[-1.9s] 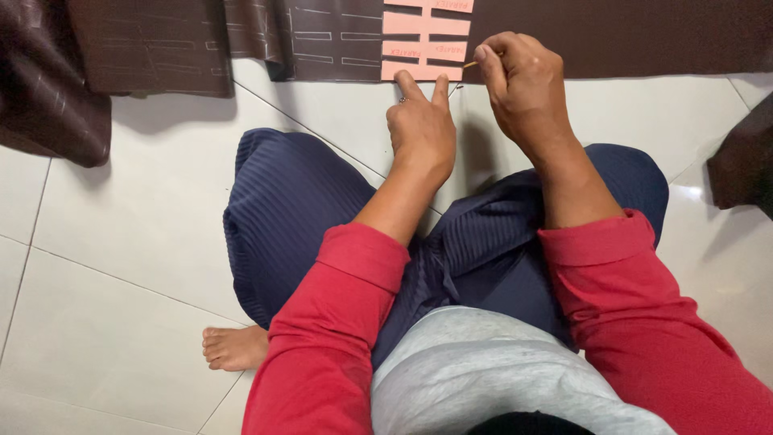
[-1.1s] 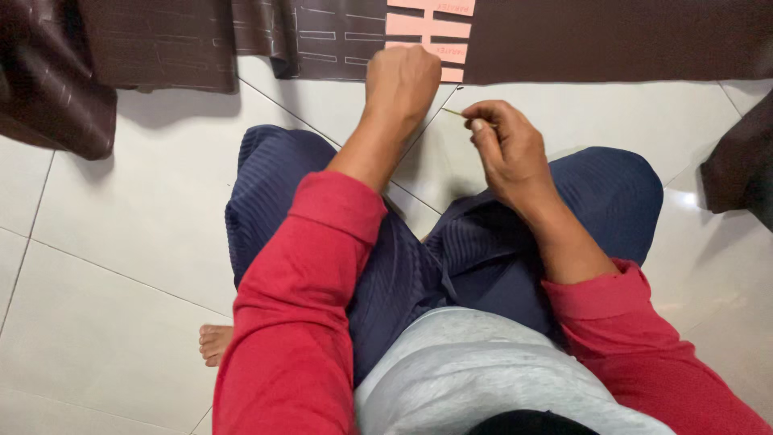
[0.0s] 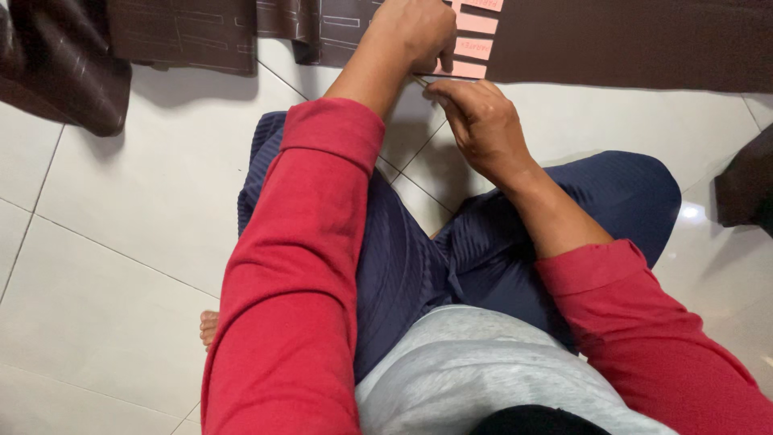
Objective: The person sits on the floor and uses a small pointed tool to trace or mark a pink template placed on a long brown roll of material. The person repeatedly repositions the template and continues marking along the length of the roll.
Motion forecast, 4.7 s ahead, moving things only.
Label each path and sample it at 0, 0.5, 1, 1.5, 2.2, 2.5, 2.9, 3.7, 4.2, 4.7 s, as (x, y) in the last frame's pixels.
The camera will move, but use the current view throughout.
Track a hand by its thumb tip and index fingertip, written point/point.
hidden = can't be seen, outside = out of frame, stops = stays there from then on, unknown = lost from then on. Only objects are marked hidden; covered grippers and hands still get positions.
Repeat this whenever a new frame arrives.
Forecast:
pink slotted template: (465, 30) (465, 30) (465, 30) (469, 46) (587, 29) (524, 43) (487, 42) (484, 34) stops
thin pointed marking tool: (423, 82) (500, 83) hidden hidden (629, 88) hidden hidden hidden hidden hidden
long brown leather strip: (350, 30) (350, 30) (350, 30) (350, 30) (401, 28) (385, 33) (375, 36) stops
left hand: (430, 63)/(446, 59) (432, 65)/(449, 62) (447, 97)/(441, 45) (438, 109)/(392, 50) (395, 90)/(346, 39) (374, 88)/(346, 43) (491, 179)/(467, 122) (483, 145)/(456, 84) stops
right hand: (438, 100)/(432, 92) (520, 92)/(516, 86) (551, 28)/(542, 39) (471, 84)/outside outside (570, 14)/outside (532, 14)/(540, 2) (530, 2)/outside stops

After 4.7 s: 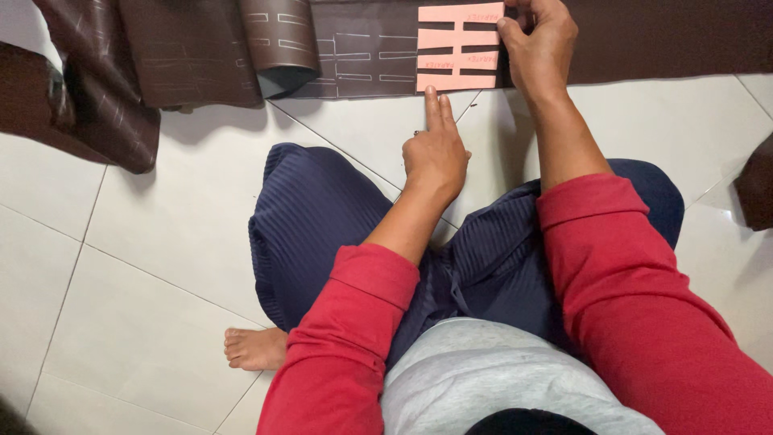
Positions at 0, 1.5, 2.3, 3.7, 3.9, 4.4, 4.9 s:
pink slotted template: (459, 47) (458, 51) (458, 52) (438, 51) stops
thin pointed marking tool: hidden hidden hidden (418, 75) (418, 74) (448, 76) (436, 72)
left hand: (468, 155)/(438, 97) (464, 154)/(437, 97) (463, 155)/(439, 97) (454, 146)/(449, 137) (456, 147)/(446, 140) (450, 128)/(459, 87) (449, 134)/(446, 93)
right hand: (502, 20)/(511, 7) (503, 23)/(514, 27) (503, 28)/(514, 26) (431, 72)/(434, 73) (429, 71)/(432, 71) (459, 63)/(463, 67) (445, 59)/(447, 60)

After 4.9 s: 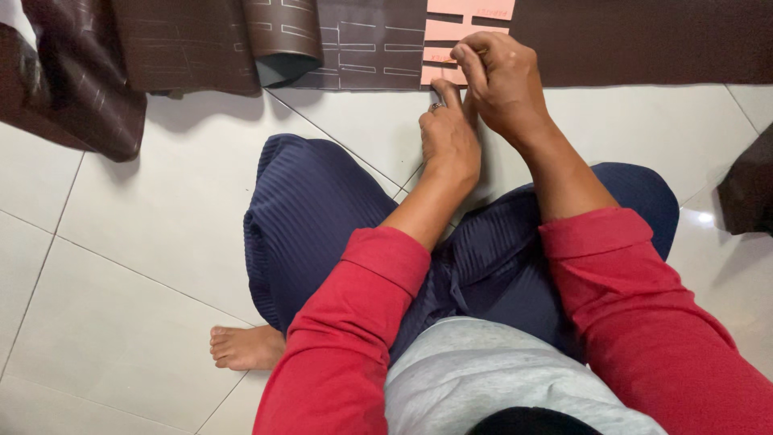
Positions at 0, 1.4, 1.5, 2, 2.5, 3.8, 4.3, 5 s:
thin pointed marking tool: (449, 63) (447, 45) (466, 45) (464, 39) (439, 38) (451, 18) (486, 21) (522, 31)
left hand: (456, 129)/(454, 86) (462, 124)/(462, 83) (464, 120)/(471, 79) (463, 121)/(468, 81) (463, 130)/(453, 85) (462, 122)/(457, 79) (460, 122)/(472, 78) (459, 125)/(473, 78)
right hand: (460, 48)/(462, 50) (464, 36)/(467, 40) (477, 33)/(480, 37) (474, 26)/(476, 32) (454, 26)/(454, 29) (465, 13)/(464, 15) (503, 13)/(500, 16) (541, 22)/(534, 26)

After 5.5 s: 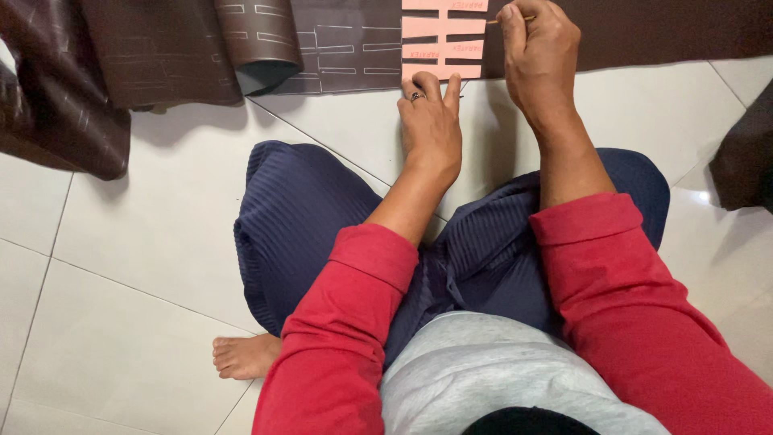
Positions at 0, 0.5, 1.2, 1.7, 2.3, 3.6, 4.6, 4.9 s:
thin pointed marking tool: (494, 22) (494, 33) (455, 36) (473, 42) (492, 42) (461, 63) (491, 72) (488, 82)
right hand: (511, 8)/(508, 17) (514, 17)/(508, 23) (465, 21)/(468, 25) (489, 34)/(489, 35) (511, 31)/(507, 37) (472, 47)/(476, 50) (501, 60)/(503, 64) (498, 67)/(499, 71)

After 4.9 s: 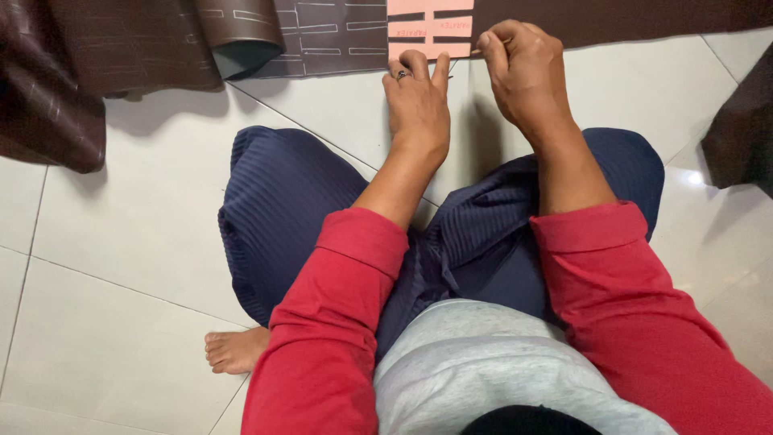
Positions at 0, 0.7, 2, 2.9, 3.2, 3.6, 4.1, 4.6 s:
pink slotted template: (430, 19) (430, 19) (430, 19) (455, 10) outside outside (447, 5) (416, 1)
thin pointed marking tool: (476, 51) (410, 66) hidden (493, 8) outside outside outside outside
long brown leather strip: (325, 34) (325, 34) (325, 34) (325, 34) (358, 16) (378, 7) (336, 17) (336, 17)
left hand: (428, 102)/(437, 48) (420, 34)/(423, 33) (416, 62)/(424, 41) (425, 85)/(380, 37) (456, 76)/(432, 15) (422, 82)/(405, 29) (442, 152)/(406, 97) (447, 115)/(402, 51)
right hand: (486, 34)/(488, 39) (423, 75)/(420, 68) (477, 19)/(492, 5) (462, 22)/(473, 12) outside outside (471, 7)/outside (451, 1)/outside

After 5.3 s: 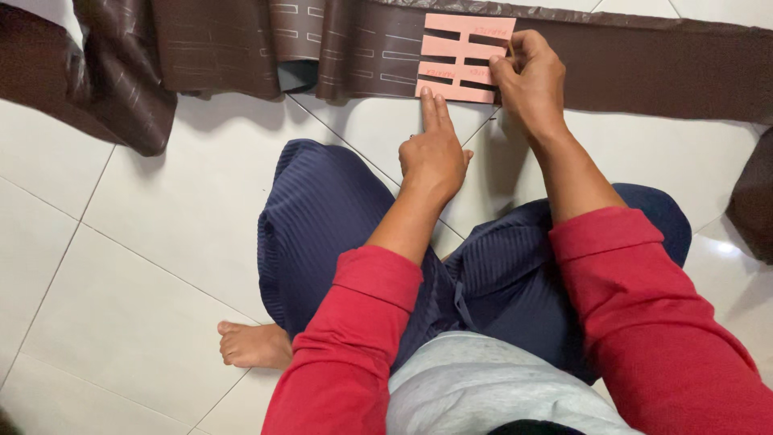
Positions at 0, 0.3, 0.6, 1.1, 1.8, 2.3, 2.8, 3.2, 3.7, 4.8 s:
thin pointed marking tool: (511, 50) (525, 46) (538, 47) (537, 50) (538, 50) (536, 51) (543, 41) (443, 41) (411, 39) (409, 26)
left hand: (469, 152)/(431, 94) (470, 154)/(431, 95) (470, 157)/(432, 95) (472, 156)/(434, 96) (472, 158)/(433, 98) (472, 160)/(437, 96) (462, 154)/(464, 92) (460, 136)/(464, 88) (462, 134)/(455, 89) (459, 137)/(461, 86)
right hand: (496, 57)/(501, 48) (503, 56)/(518, 46) (512, 55)/(518, 52) (508, 59)/(518, 53) (508, 60)/(518, 55) (508, 59)/(517, 55) (520, 38)/(521, 52) (463, 33)/(456, 33) (419, 25)/(423, 28) (417, 16)/(421, 21)

